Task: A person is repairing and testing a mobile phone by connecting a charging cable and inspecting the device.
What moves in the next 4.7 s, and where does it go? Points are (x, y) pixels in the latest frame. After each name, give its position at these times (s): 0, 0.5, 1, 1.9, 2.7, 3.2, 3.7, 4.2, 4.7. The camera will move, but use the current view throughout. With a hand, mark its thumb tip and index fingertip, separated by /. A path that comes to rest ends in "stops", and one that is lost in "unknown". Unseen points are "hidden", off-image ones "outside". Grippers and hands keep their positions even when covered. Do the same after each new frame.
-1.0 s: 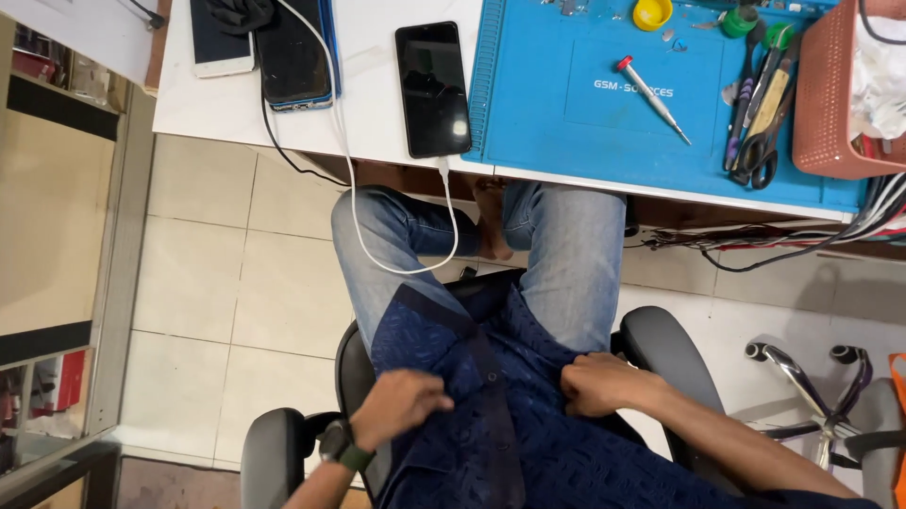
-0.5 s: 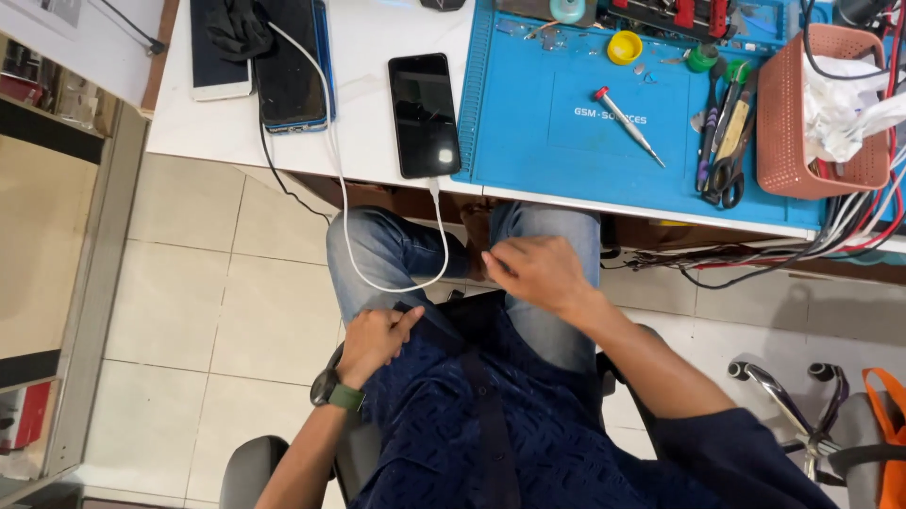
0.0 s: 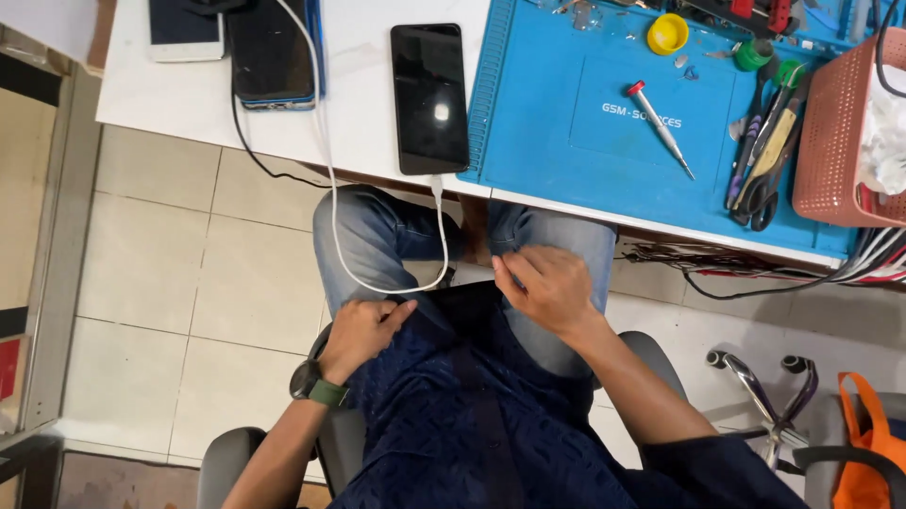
left hand: (411, 304)/(394, 336) (406, 291)/(387, 320) (389, 287)/(382, 311) (388, 283)/(384, 307) (387, 286)/(383, 310) (389, 284)/(384, 309) (439, 309)/(430, 318) (618, 481)/(634, 495) outside
right hand: (498, 259)/(510, 270) (496, 255)/(509, 263) (491, 245)/(500, 250) (491, 243)/(500, 250) (492, 243)/(499, 250) (492, 243)/(500, 251) (492, 244)/(502, 251) (502, 263)/(518, 278) (497, 271)/(516, 281)

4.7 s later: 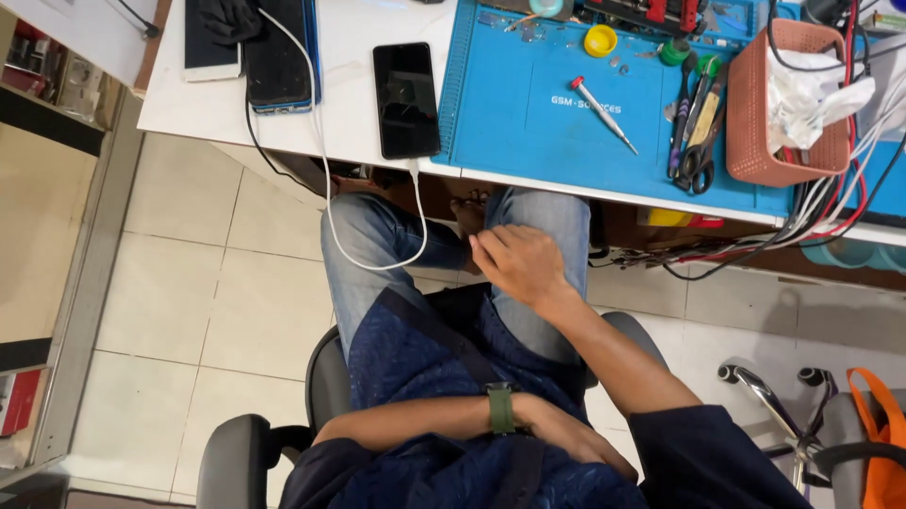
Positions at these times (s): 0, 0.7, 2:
left hand: (623, 493)/(644, 506) (434, 318)/(428, 327) (387, 243)/(364, 239)
right hand: (472, 240)/(489, 249) (477, 200)/(491, 217) (461, 204)/(467, 212)

